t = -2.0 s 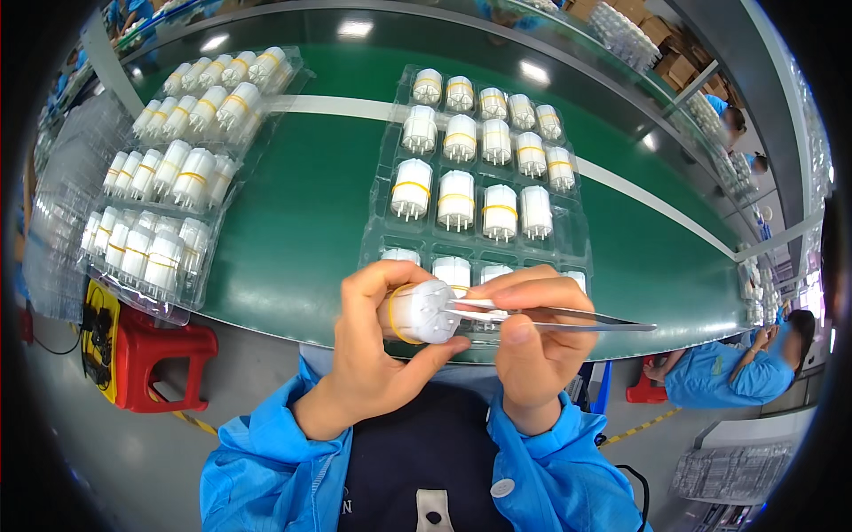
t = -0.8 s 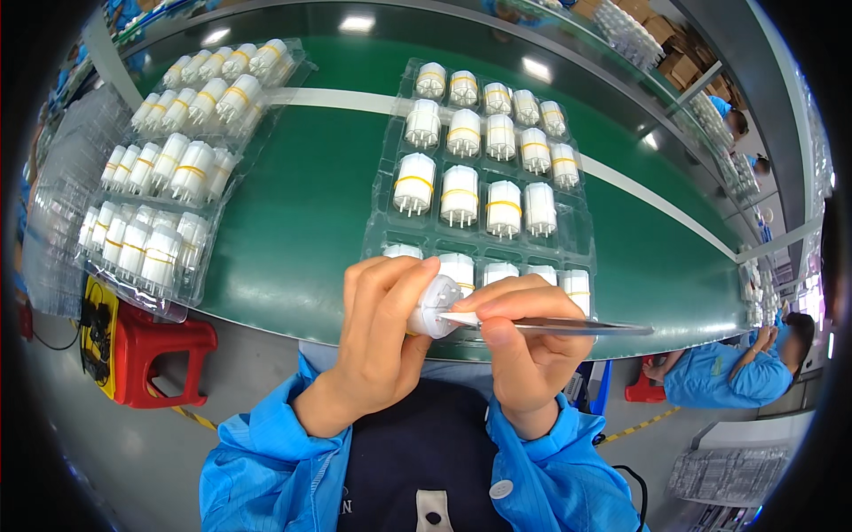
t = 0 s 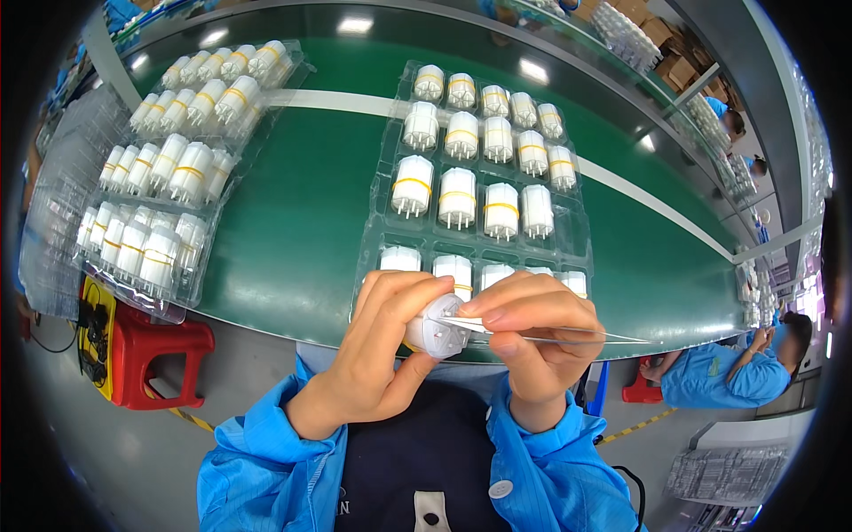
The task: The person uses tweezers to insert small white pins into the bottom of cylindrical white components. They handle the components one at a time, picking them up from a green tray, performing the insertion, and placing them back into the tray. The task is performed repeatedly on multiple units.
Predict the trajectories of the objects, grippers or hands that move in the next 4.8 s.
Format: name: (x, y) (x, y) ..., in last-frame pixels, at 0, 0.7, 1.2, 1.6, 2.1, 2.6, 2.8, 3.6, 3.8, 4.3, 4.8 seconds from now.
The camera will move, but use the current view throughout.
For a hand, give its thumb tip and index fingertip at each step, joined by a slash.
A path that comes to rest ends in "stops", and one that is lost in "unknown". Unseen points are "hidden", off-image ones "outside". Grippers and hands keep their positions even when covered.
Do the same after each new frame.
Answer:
metal tweezers with white tips: (543, 332) (549, 346) (542, 322) (540, 322) (537, 321) (536, 323) (536, 324) (549, 318) (545, 323) (548, 318) (547, 314)
left hand: (428, 351)/(448, 282) (421, 333)/(447, 276) (435, 326)/(429, 277) (429, 322)/(432, 277) (419, 326)/(438, 277) (420, 326)/(439, 277) (420, 326)/(438, 277) (436, 351)/(441, 287) stops
right hand: (477, 338)/(487, 317) (465, 320)/(468, 305) (482, 325)/(483, 303) (479, 326)/(481, 305) (483, 322)/(482, 305) (483, 324)/(482, 307) (484, 326)/(484, 305) (481, 321)/(488, 299) (476, 327)/(483, 305) (479, 318)/(482, 304) (480, 316)/(482, 301)

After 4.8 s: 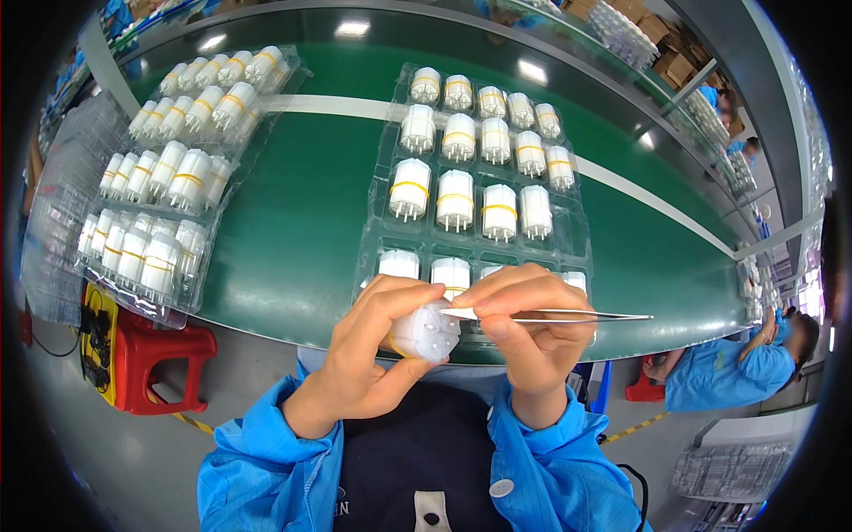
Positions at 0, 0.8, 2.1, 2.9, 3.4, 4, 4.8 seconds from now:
white cylindrical component bundle with yellow band: (421, 330) (414, 305) (420, 307) (418, 320) (419, 319) (415, 314) (418, 309)
metal tweezers with white tips: (545, 315) (533, 323) (528, 321) (540, 326) (539, 323) (515, 322) (535, 332)
left hand: (434, 356)/(438, 292) (435, 334)/(419, 267) (421, 331)/(437, 270) (423, 348)/(429, 278) (427, 349)/(430, 278) (420, 340)/(429, 280) (423, 329)/(426, 272)
right hand: (477, 318)/(479, 304) (469, 329)/(473, 298) (459, 320)/(465, 298) (473, 332)/(481, 305) (467, 322)/(475, 298) (466, 316)/(467, 293) (471, 326)/(472, 305)

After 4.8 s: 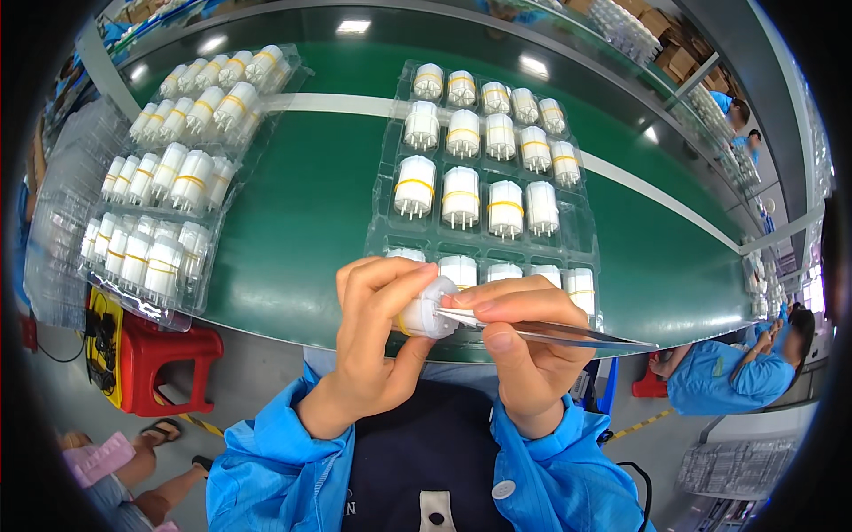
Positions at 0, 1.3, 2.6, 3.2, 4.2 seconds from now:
white cylindrical component bundle with yellow band: (425, 309) (420, 318) (426, 325) stops
metal tweezers with white tips: (545, 331) (548, 329) (562, 306) (559, 322) (563, 321)
left hand: (430, 328)/(433, 271) (431, 346)/(429, 277) (446, 372)/(431, 276) (457, 363)/(441, 277) (453, 368)/(446, 276)
right hand: (479, 326)/(480, 304) (469, 338)/(474, 307) (518, 311)/(510, 286) (487, 322)/(495, 297) (487, 322)/(495, 297)

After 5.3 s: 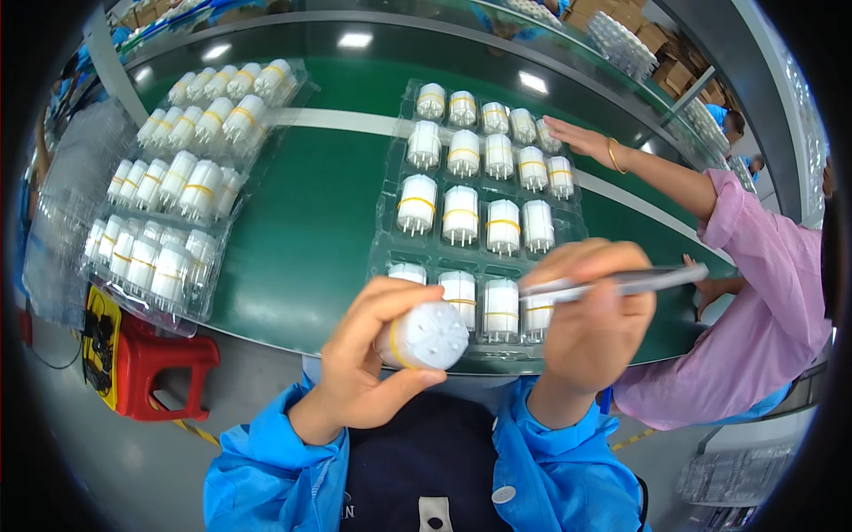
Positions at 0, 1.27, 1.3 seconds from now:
white cylindrical component bundle with yellow band: (423, 336) (536, 196) (543, 197)
metal tweezers with white tips: (615, 283) (664, 295) (661, 294)
left hand: (448, 370)/(437, 285) (544, 213)/(556, 176) (552, 217)/(558, 181)
right hand: (571, 287)/(555, 266) (651, 275)/(650, 269) (648, 275)/(647, 269)

